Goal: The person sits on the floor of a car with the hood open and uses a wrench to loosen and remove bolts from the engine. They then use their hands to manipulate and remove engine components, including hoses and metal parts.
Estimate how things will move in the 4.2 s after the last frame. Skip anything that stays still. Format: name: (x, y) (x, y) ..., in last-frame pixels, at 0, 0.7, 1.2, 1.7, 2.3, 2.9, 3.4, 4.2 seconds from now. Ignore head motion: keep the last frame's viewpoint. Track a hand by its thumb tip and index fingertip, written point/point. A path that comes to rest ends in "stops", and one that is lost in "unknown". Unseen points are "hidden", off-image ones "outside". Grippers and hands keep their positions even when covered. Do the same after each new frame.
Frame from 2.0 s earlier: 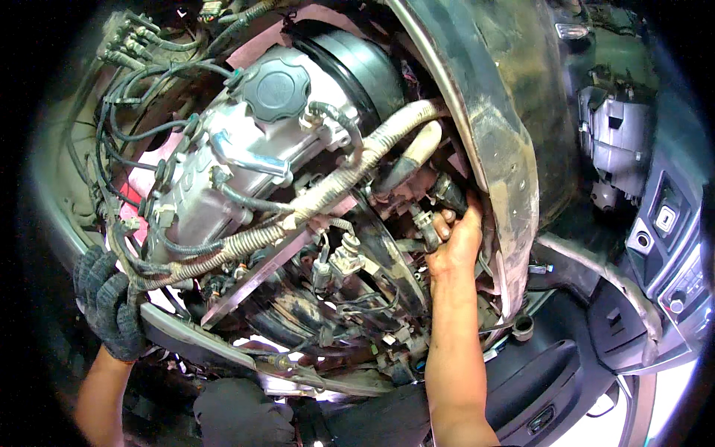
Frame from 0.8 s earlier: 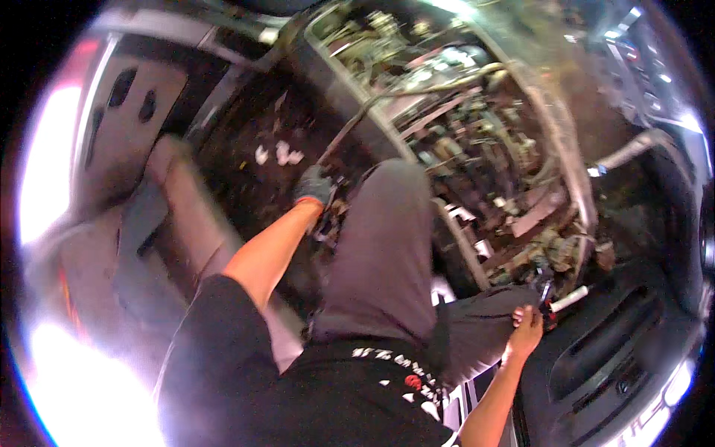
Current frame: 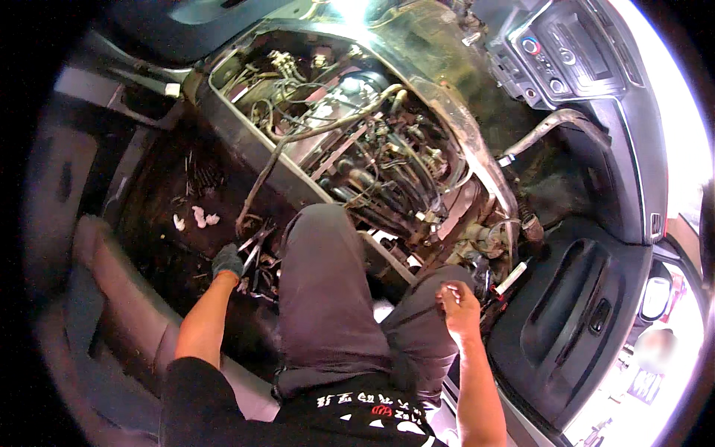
hose clamp pliers with grey handles: (255, 242) (470, 176) (448, 159) (454, 155) (458, 150) (459, 147) (459, 141) (472, 145)
left hand: (242, 257)/(240, 247) (466, 199)/(468, 187) (457, 171)/(450, 167) (463, 156)/(463, 157) (462, 156)/(462, 154) (462, 150)/(465, 152) (472, 146)/(473, 144) (473, 156)/(475, 154)
right hand: (449, 293)/(448, 289) (481, 169)/(467, 180) (452, 144)/(458, 155) (446, 136)/(457, 139) (458, 151)/(459, 159) (459, 147)/(465, 157) (469, 136)/(473, 150) (488, 170)/(485, 133)

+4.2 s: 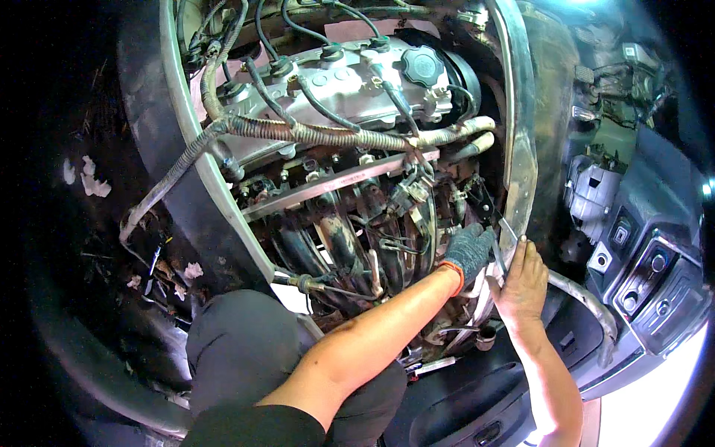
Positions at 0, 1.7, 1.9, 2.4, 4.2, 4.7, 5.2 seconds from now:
hose clamp pliers with grey handles: (495, 227) (492, 220) (489, 220) (535, 267) hidden hidden hidden
left hand: (488, 242)/(491, 238) (501, 234)/(494, 233) (508, 233)/(487, 234) (507, 285)/(495, 263) unknown
right hand: (494, 276)/(526, 239) (497, 275)/(523, 228) (491, 284)/(517, 246) (462, 204)/(447, 201) (466, 199)/(483, 184) stops

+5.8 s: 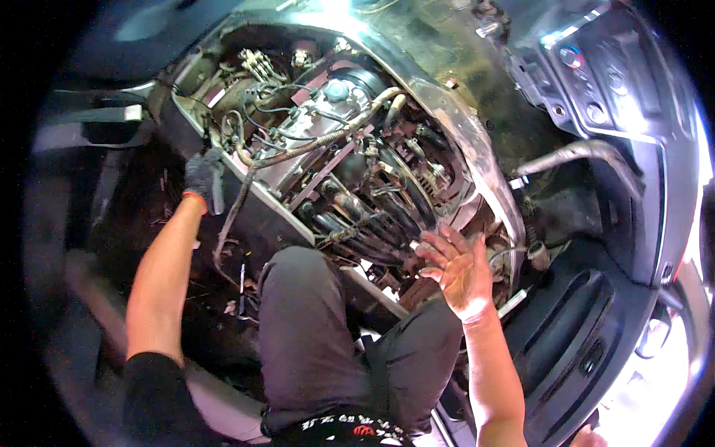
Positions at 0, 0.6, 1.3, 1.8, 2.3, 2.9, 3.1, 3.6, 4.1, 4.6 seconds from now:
hose clamp pliers with grey handles: (216, 179) (427, 372) (477, 401) (222, 293) (231, 297) (241, 321) (245, 329) (254, 348) hidden hidden
left hand: (211, 151)/(214, 157) (455, 351)/(458, 337) (474, 415)/(480, 395) (231, 293)/(225, 283) (228, 285)/(230, 291) (230, 317)/(240, 317) (230, 325)/(241, 321) (245, 333)/(252, 331) (230, 318)/(229, 312) (327, 277)/(333, 255)
right hand: (487, 232)/(442, 227) (442, 359)/(416, 343) (466, 411)/(452, 383) (475, 366)/(463, 358) (461, 371)/(452, 366) (438, 371)/(437, 367) (441, 367)/(439, 363) (441, 365)/(437, 361) (434, 358)/(434, 351) (438, 335)/(435, 327)

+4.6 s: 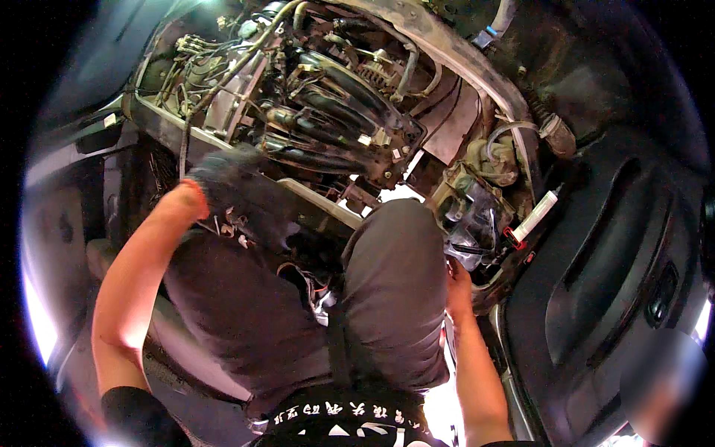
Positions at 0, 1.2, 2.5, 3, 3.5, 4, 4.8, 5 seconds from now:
long air intake duct with ribbed end: (493, 31) (493, 31) (505, 46) (501, 18) outside (550, 44) (487, 10) (476, 94)
left hand: (257, 188)/(266, 166) (345, 196)/(343, 192) (340, 198)/(343, 187) (344, 197)/(349, 193) (347, 198)/(349, 191) (342, 194)/(339, 184) (341, 194)/(341, 189) (344, 195)/(345, 187)
right hand: (445, 266)/(442, 256) (420, 147)/(426, 145) (601, 164)/(595, 161) (611, 176)/(604, 165) (617, 201)/(612, 177) (511, 109)/(533, 127) (536, 99)/(512, 104) (555, 127)/(521, 119)

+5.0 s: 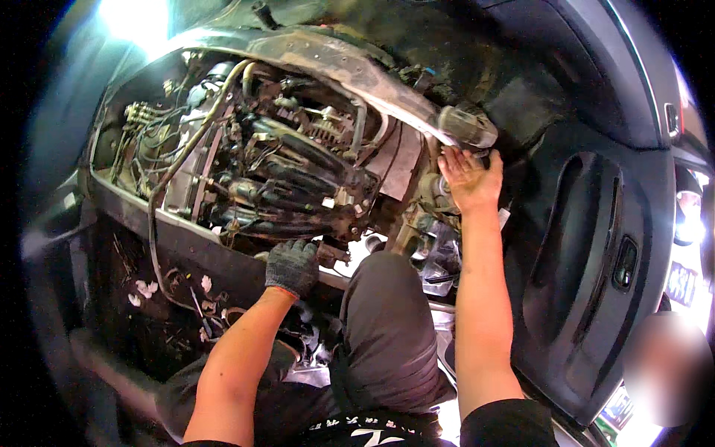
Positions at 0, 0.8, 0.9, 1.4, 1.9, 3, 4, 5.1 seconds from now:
left hand: (312, 257)/(311, 249) (252, 278)/(250, 274) (223, 289)/(221, 283) (302, 323)/(291, 317) (280, 352)/(265, 333) (317, 358)/(320, 345) (327, 353)/(327, 336) (197, 230)/(191, 217)
right hand: (494, 151)/(461, 148) (404, 272)/(407, 253) (408, 272)/(408, 255) (364, 304)/(362, 292) (341, 335)/(352, 305) (339, 329)/(336, 311) (265, 304)/(245, 284) (380, 157)/(379, 160)

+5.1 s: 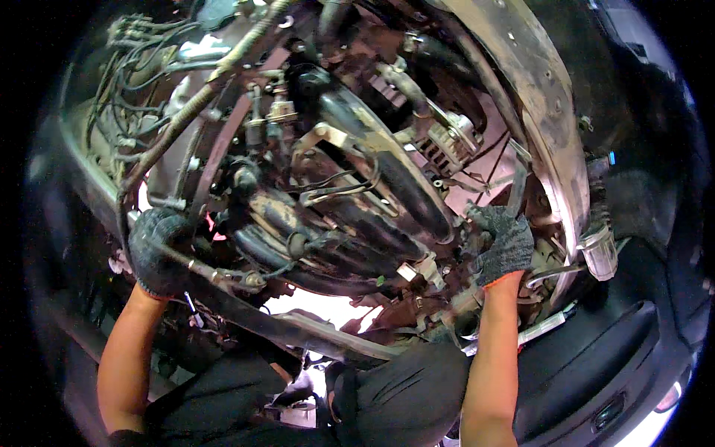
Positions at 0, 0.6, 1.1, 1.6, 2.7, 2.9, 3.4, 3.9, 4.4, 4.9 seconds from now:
long grey rubber coolant hose: (522, 160) (522, 160) (522, 160) (522, 160) (542, 181) (494, 154) (495, 123) (559, 176) (543, 152) (518, 134)
left hand: (194, 242)/(185, 225) (183, 231)/(178, 217) (183, 226)/(181, 218) (183, 226)/(174, 218) (197, 203)/(192, 201) (218, 205)/(209, 200) (213, 211)/(203, 202) (201, 210)/(196, 208) (200, 209)/(196, 207) (197, 206)/(193, 203)
right hand: (491, 214)/(486, 213) (497, 215)/(488, 215) (482, 190)/(467, 184) (480, 194)/(469, 192) (557, 193)/(547, 183) (494, 247)/(495, 226) (515, 245)/(512, 230) (567, 309)/(561, 276) (577, 222)/(571, 215) (545, 191)/(544, 191)

